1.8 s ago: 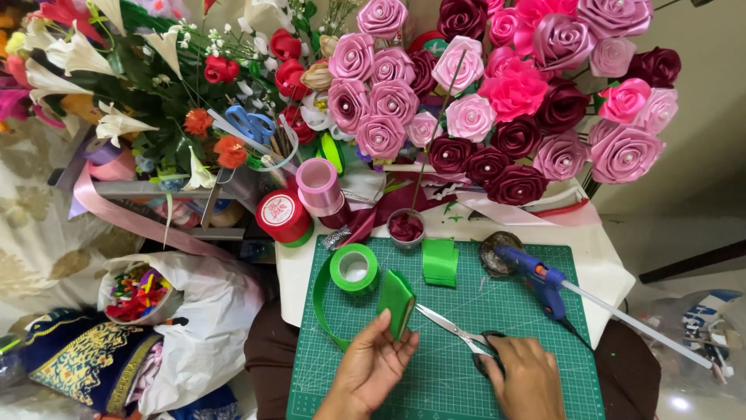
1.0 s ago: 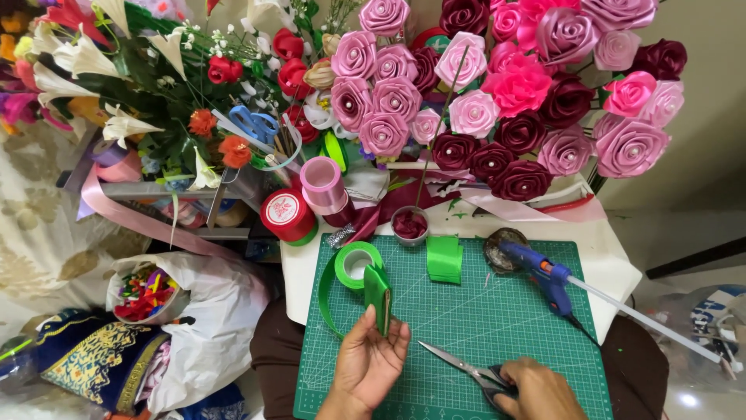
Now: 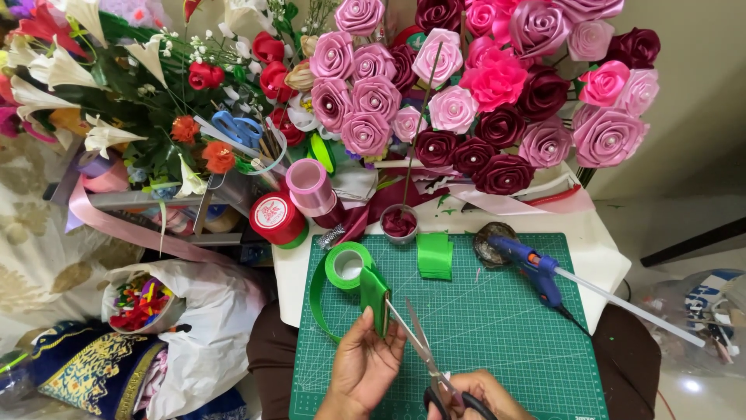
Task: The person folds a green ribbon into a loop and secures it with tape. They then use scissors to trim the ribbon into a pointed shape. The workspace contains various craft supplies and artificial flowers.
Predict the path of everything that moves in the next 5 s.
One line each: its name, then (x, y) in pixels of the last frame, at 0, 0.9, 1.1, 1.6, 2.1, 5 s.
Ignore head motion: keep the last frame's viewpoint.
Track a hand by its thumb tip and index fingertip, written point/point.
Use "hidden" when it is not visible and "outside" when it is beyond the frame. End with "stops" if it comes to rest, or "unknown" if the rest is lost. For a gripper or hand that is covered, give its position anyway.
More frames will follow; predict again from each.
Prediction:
black-handled scissors: (436, 375) (445, 361) (449, 358) (458, 357) (465, 362) (466, 372)
folded green ribbon bundle: (374, 300) (397, 315) (398, 315) (408, 324) (413, 331) (422, 344)
left hand: (371, 311)/(382, 299) (389, 325)/(397, 310) (390, 325)/(394, 314) (397, 333)/(398, 332) (401, 337)/(400, 337) (412, 346)/(408, 347)
right hand: (442, 404)/(431, 419) (486, 382)/(444, 384) (494, 384)/(458, 381) (507, 381)/(467, 372) (516, 382)/(475, 375) (496, 403)/(486, 418)

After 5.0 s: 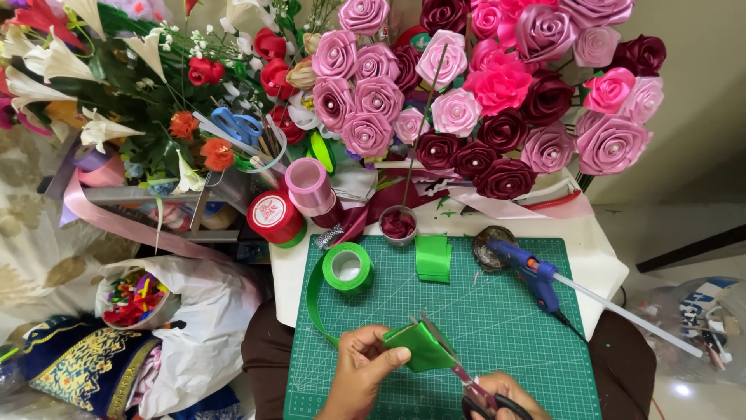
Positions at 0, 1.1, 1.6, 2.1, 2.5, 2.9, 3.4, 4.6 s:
black-handled scissors: (464, 376) (475, 382) (480, 379) (478, 379) (485, 381) (490, 368) (487, 342) (467, 361)
folded green ribbon bundle: (421, 346) (432, 356) (438, 358) (436, 355) (441, 361) (417, 329) (395, 311) (409, 313)
left hand: (410, 349)/(406, 349) (423, 356)/(418, 359) (429, 359)/(424, 361) (427, 356)/(421, 360) (432, 361)/(425, 365) (408, 338)/(406, 335) (392, 322)/(399, 309) (408, 323)/(413, 314)
right hand: (494, 408)/outside (494, 404)/outside (506, 404)/(468, 405) (501, 401)/(470, 417) (502, 399)/outside (489, 411)/(481, 404) (509, 371)/(518, 358) (426, 331)/(430, 321)

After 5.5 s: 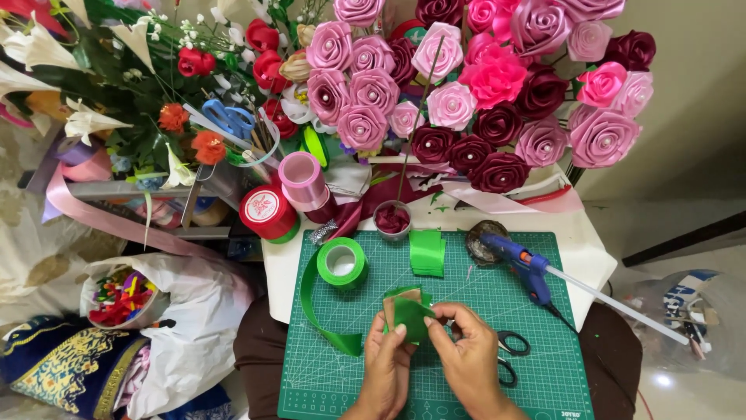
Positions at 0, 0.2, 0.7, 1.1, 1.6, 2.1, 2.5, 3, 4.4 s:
folded green ribbon bundle: (404, 299) (393, 302) (388, 298) (386, 297) (391, 297) (402, 304) (397, 301) (403, 306) (426, 249)
brown cardboard square: (390, 310) (383, 316) (380, 323) (378, 320) (381, 321) (401, 331) (401, 330) (399, 334) (420, 345)
single cut green ribbon piece: (414, 318) (411, 322) (426, 248) (423, 249) (426, 252) (426, 252) (426, 252) (426, 252) hidden
left hand: (403, 325)/(407, 301) (390, 319)/(396, 302) (373, 314)/(379, 305) (370, 312)/(375, 307) (373, 315)/(379, 304) (395, 324)/(402, 311) (390, 323)/(405, 310) (387, 323)/(403, 318) (416, 278)/(406, 250)
right hand: (430, 321)/(429, 318) (428, 322)/(427, 317) (443, 249)/(440, 245) (435, 268)/(433, 258) (415, 313)/(409, 303) (421, 308)/(424, 319) (410, 330)/(412, 333) (412, 330)/(412, 333) (443, 258)/(443, 247)

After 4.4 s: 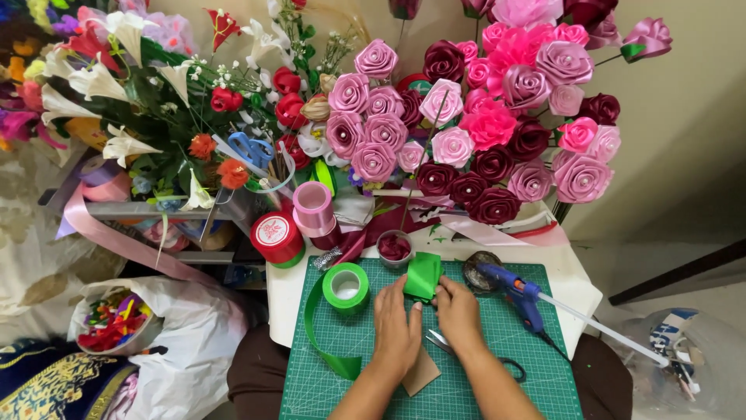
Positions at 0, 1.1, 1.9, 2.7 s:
left hand: (415, 303)/(405, 276) (293, 315)/(327, 282) (353, 315)/(338, 296) (366, 326)/(354, 307)
right hand: (440, 286)/(439, 276) (370, 369)/(375, 361) (425, 333)/(428, 312) (480, 350)/(479, 337)

